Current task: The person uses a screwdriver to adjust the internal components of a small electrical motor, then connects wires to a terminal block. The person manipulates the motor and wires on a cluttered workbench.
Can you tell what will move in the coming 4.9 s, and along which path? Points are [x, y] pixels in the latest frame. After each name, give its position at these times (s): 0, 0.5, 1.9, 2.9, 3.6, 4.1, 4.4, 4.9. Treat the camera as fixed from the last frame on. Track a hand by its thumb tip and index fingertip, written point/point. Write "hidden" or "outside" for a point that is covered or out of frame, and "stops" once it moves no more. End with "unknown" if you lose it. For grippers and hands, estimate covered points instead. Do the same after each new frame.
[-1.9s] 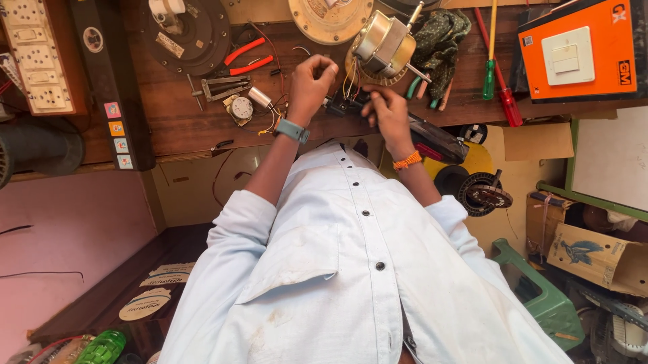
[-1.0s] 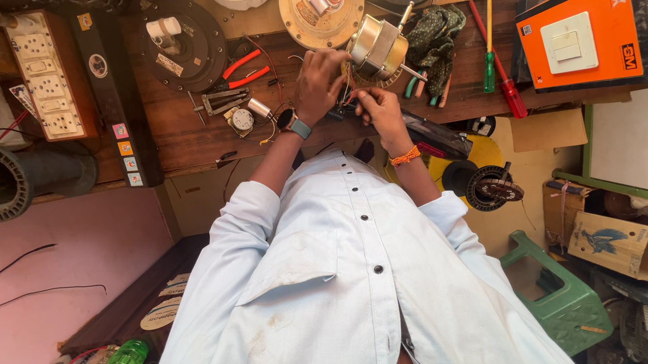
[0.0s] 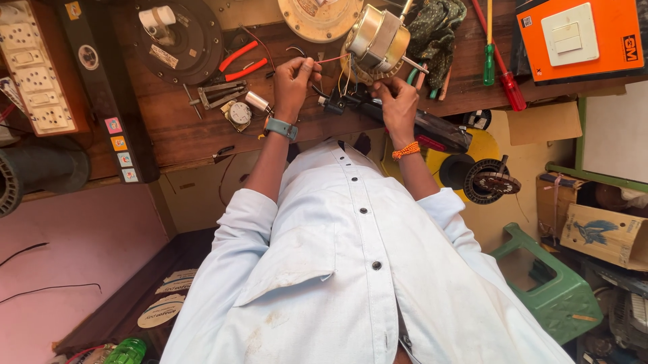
left hand: [314, 52]/[323, 63] [309, 39]/[317, 58] [357, 98]/[355, 88] [350, 108]/[342, 112] [319, 72]/[315, 81] [313, 62]/[309, 70] [306, 57]/[311, 68] [257, 63]/[257, 66]
right hand: [375, 73]/[372, 77] [386, 72]/[383, 83] [370, 84]/[360, 91] [375, 80]/[366, 89] [377, 68]/[372, 73] [379, 62]/[377, 68] [377, 62]/[376, 70] [386, 60]/[383, 68]

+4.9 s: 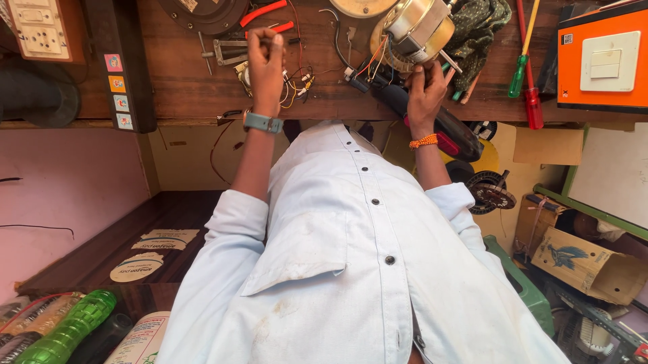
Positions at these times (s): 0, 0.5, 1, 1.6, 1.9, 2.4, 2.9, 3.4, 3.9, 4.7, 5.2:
black fan housing with red panels and cable: [440, 122] [440, 122] [440, 122] [428, 118] [424, 115] [418, 107] stops
left hand: [283, 25]/[282, 28] [266, 56]/[268, 58] [329, 37]/[322, 39] [325, 25]/[324, 15] [308, 38]/[306, 3] [292, 54]/[299, 50] [308, 81]/[311, 73] [306, 79]/[308, 67] [292, 34]/[289, 33] [328, 6]/[329, 2] [314, 4]/[322, 4]
right hand: [420, 50]/[413, 58] [415, 57]/[407, 72] [409, 61]/[415, 65] [415, 76]/[416, 76] [417, 70]/[419, 70] [427, 47]/[426, 46] [373, 63]/[370, 60] [277, 26]/[278, 25] outside outside outside

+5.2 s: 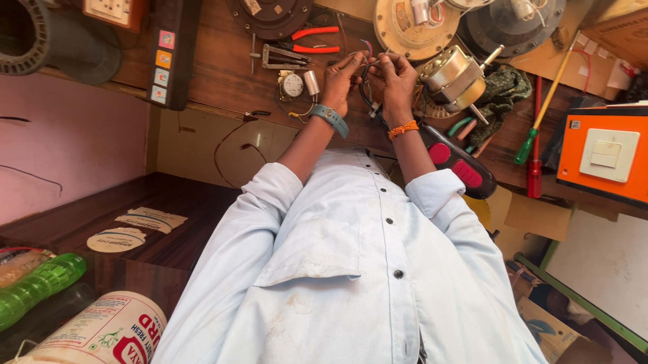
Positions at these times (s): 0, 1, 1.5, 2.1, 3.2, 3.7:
left hand: [368, 42]/[375, 43] [352, 40]/[368, 50] [281, 51]/[288, 51] [298, 49]/[306, 49] [269, 64]/[280, 64] [252, 82]/[262, 80]

